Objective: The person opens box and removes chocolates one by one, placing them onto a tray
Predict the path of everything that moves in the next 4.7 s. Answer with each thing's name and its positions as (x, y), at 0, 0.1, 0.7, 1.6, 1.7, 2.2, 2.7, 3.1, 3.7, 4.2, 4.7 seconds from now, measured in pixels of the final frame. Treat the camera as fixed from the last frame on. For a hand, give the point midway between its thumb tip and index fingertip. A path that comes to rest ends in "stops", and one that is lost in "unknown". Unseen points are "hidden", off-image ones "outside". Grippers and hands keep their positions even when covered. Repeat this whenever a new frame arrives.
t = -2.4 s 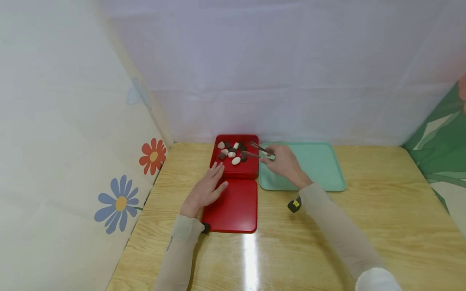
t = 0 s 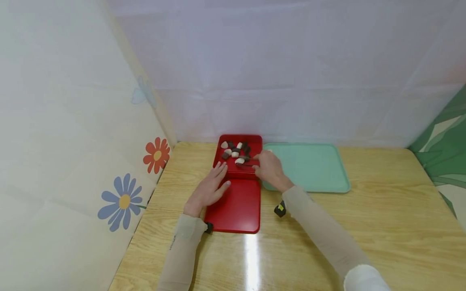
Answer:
metal tongs with mint green handle: (252, 163) (252, 163) (253, 159) (261, 151) (263, 151) (273, 147) (283, 148) (290, 148) (294, 152) stops
white oval chocolate: (240, 161) (240, 161) (240, 157) (246, 147) (248, 146) (258, 143) (267, 143) (275, 144) (280, 148) stops
right hand: (245, 163) (245, 163) (246, 160) (253, 151) (254, 151) (264, 149) (275, 149) (282, 149) (287, 153) stops

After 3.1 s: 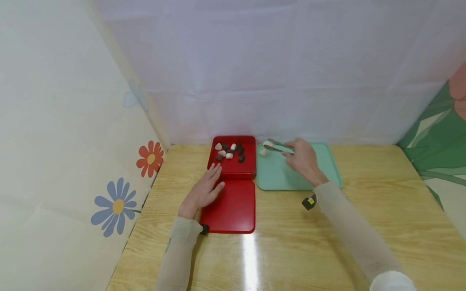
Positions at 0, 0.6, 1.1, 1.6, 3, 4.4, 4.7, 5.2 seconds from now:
metal tongs with mint green handle: (282, 148) (287, 151) (288, 153) (288, 154) (281, 151) (259, 151) (257, 154) (254, 156)
white oval chocolate: (268, 144) (273, 148) (274, 150) stops
right hand: (275, 149) (280, 152) (281, 155) (280, 156) (276, 153) (251, 155) (248, 156) (246, 157)

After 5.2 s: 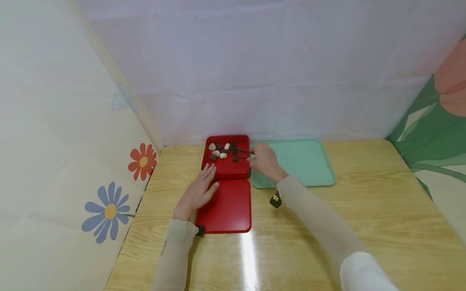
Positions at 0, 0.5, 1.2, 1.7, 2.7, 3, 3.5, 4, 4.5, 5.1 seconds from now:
metal tongs with mint green handle: (248, 155) (245, 157) (243, 158) (243, 158) (246, 154) (250, 151) (260, 147) (267, 148) (271, 153) (271, 157)
dark round chocolate: (235, 159) (235, 159) (235, 159) (235, 158) (235, 154) (237, 150) (246, 145) (253, 146) (256, 152) (257, 157)
right hand: (240, 156) (238, 157) (238, 159) (238, 159) (239, 154) (243, 152) (252, 148) (259, 149) (263, 155) (264, 158)

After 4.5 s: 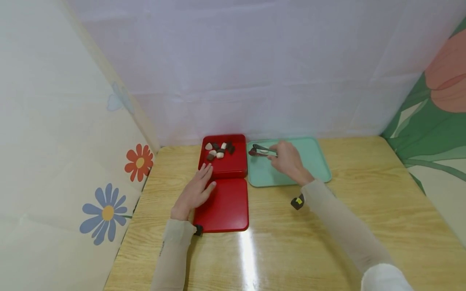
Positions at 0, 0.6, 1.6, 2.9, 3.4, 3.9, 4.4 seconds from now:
metal tongs with mint green handle: (267, 151) (268, 156) (267, 160) (264, 151) (254, 148) (248, 146) (246, 146)
dark round chocolate: (253, 151) (254, 156) (255, 160) stops
right hand: (260, 154) (260, 157) (261, 161) (257, 153) (248, 150) (240, 148) (238, 146)

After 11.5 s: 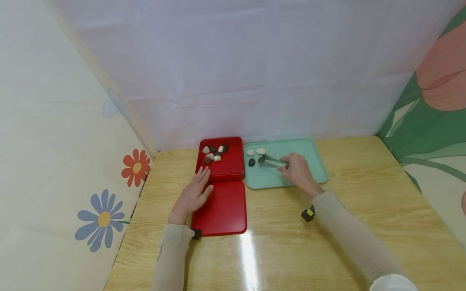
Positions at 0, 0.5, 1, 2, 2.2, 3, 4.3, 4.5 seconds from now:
metal tongs with mint green handle: (277, 163) (276, 164) (276, 163) (267, 159) (263, 159) (247, 155) (234, 155) (233, 155)
right hand: (270, 165) (269, 166) (269, 167) (260, 161) (255, 160) (240, 159) (227, 157) (226, 157)

